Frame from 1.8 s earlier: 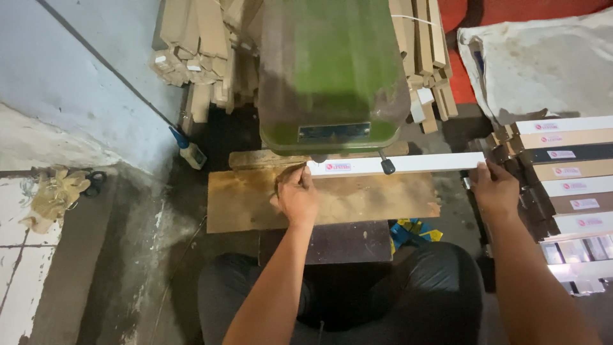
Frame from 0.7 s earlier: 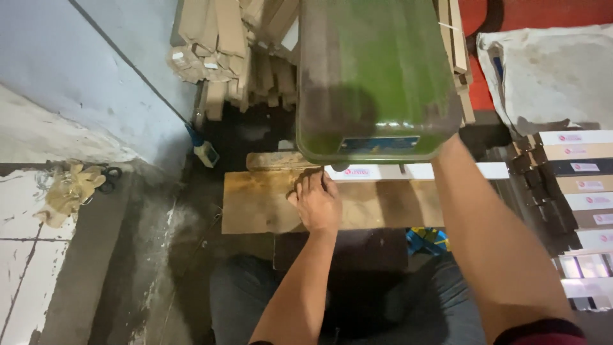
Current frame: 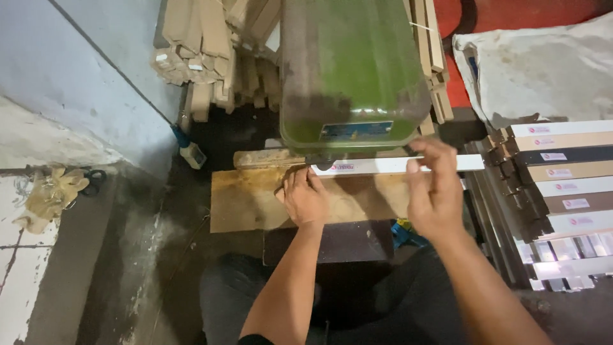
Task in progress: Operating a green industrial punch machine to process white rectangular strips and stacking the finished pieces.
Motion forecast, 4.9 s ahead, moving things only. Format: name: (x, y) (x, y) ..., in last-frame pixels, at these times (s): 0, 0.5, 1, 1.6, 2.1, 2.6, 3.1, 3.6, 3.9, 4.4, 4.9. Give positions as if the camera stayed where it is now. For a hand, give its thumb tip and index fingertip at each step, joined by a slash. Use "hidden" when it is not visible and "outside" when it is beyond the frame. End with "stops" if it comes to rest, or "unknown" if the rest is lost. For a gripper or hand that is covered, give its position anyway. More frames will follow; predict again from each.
white-faced wooden strip: (397, 165) (397, 164) (399, 163) (397, 165) (399, 166) (318, 180) (284, 174) stops
machine feed lever with black knobs: (413, 149) (411, 150) (432, 99) (401, 148) (394, 164) (394, 164) (394, 164) (394, 164) (394, 164) (407, 158) (412, 135)
left hand: (309, 171)/(309, 173) (311, 169)/(310, 175) (312, 170)/(309, 173) (312, 170)/(313, 175) (312, 171)/(311, 173) (227, 192)/(229, 193) (191, 185)/(190, 187) (193, 176)/(188, 176) (299, 186)/(299, 177) (309, 190)/(309, 171) (309, 193)/(308, 171)
right hand: (412, 160)/(412, 144) (415, 159)/(412, 147) (432, 91)/(430, 90) (395, 142)/(393, 138) (483, 168)/(482, 167) (407, 184)/(407, 180) (370, 174)/(371, 171) (375, 171)/(375, 168) (410, 156)/(399, 172) (366, 126)/(359, 140) (397, 63)/(397, 46)

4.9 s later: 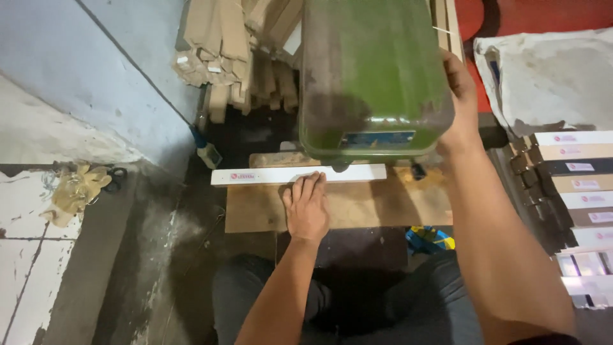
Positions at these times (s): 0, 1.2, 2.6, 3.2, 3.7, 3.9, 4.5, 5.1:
white-faced wooden strip: (298, 174) (299, 175) (299, 174) (261, 178) stops
machine feed lever with black knobs: (431, 144) (445, 135) (410, 171) (410, 171) (410, 171) (410, 171) (414, 162) (427, 146)
left hand: (322, 197)/(323, 175) (324, 194)/(331, 177) (233, 176)/(209, 168) (186, 188)/(171, 187) (192, 179)/(166, 178) (276, 189)/(266, 175) (327, 196)/(327, 174) (326, 199)/(327, 175)
right hand: (418, 71)/(418, 53) (444, 141)/(447, 128) (385, 176)/(385, 178) (351, 177)/(351, 175) (350, 177)/(353, 176) (381, 176)/(375, 185) (398, 155)/(385, 163) (425, 74)/(426, 55)

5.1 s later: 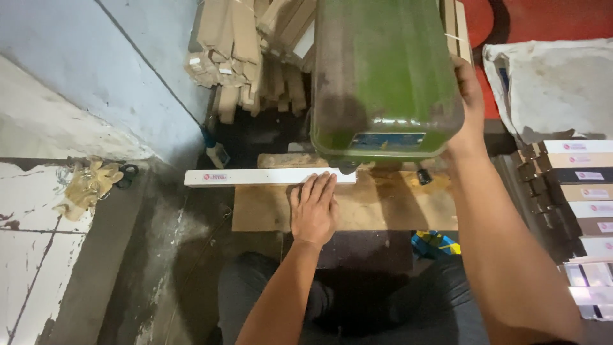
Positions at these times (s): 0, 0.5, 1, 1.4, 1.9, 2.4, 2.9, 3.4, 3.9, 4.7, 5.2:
white-faced wooden strip: (270, 176) (269, 177) (270, 177) (271, 177) (271, 176) (269, 175) (277, 182) (386, 187) (401, 176) stops
machine feed lever with black knobs: (436, 149) (442, 159) (438, 160) (466, 114) (435, 155) (420, 172) (420, 172) (420, 172) (420, 172) (409, 167) (420, 163)
left hand: (333, 200)/(334, 176) (333, 199)/(336, 177) (334, 201)/(338, 177) (334, 200)/(338, 178) (333, 200)/(338, 179) (284, 184)/(282, 177) (205, 182)/(191, 186) (313, 196)/(304, 183) (327, 182)/(324, 168) (326, 188)/(325, 172) (323, 187)/(324, 172)
right hand: (435, 77)/(436, 59) (447, 172)/(439, 157) (440, 174)/(439, 160) (459, 116)/(470, 103) (420, 136)/(419, 118) (401, 193)/(401, 193) (364, 182)/(362, 184) (472, 177)/(476, 181) (486, 176)/(489, 175) (406, 171)/(411, 172) (411, 159)/(405, 161)

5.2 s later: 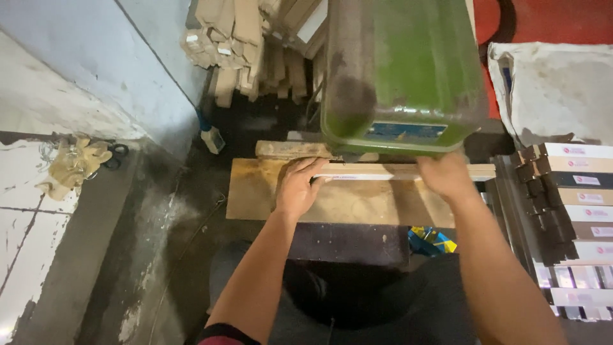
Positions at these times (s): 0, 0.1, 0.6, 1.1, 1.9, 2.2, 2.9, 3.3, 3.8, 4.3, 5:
white-faced wooden strip: (402, 172) (403, 172) (406, 169) (405, 169) (407, 170) (406, 170) (323, 185) (289, 170) stops
machine feed lever with black knobs: (425, 159) (421, 171) (425, 171) (424, 173) (426, 172) (424, 171) (424, 171) (424, 171) (424, 171) (424, 171) (441, 158)
left hand: (324, 179)/(326, 163) (324, 179)/(327, 163) (324, 171)/(322, 162) (321, 170)/(323, 162) (322, 172)/(324, 162) (325, 172)/(323, 161) (243, 185)/(238, 168) (270, 178)/(261, 148) (340, 177)/(332, 160) (337, 176)/(333, 160) (334, 176)/(334, 160)
right hand: (417, 155)/(410, 156) (426, 164)/(415, 165) (406, 183)/(405, 164) (429, 171)/(420, 177) (443, 174)/(426, 186) (475, 183)/(474, 160) (398, 200)/(397, 178) (360, 183)/(370, 164) (364, 182)/(377, 165) (416, 172)/(405, 177) (405, 153)/(404, 160)

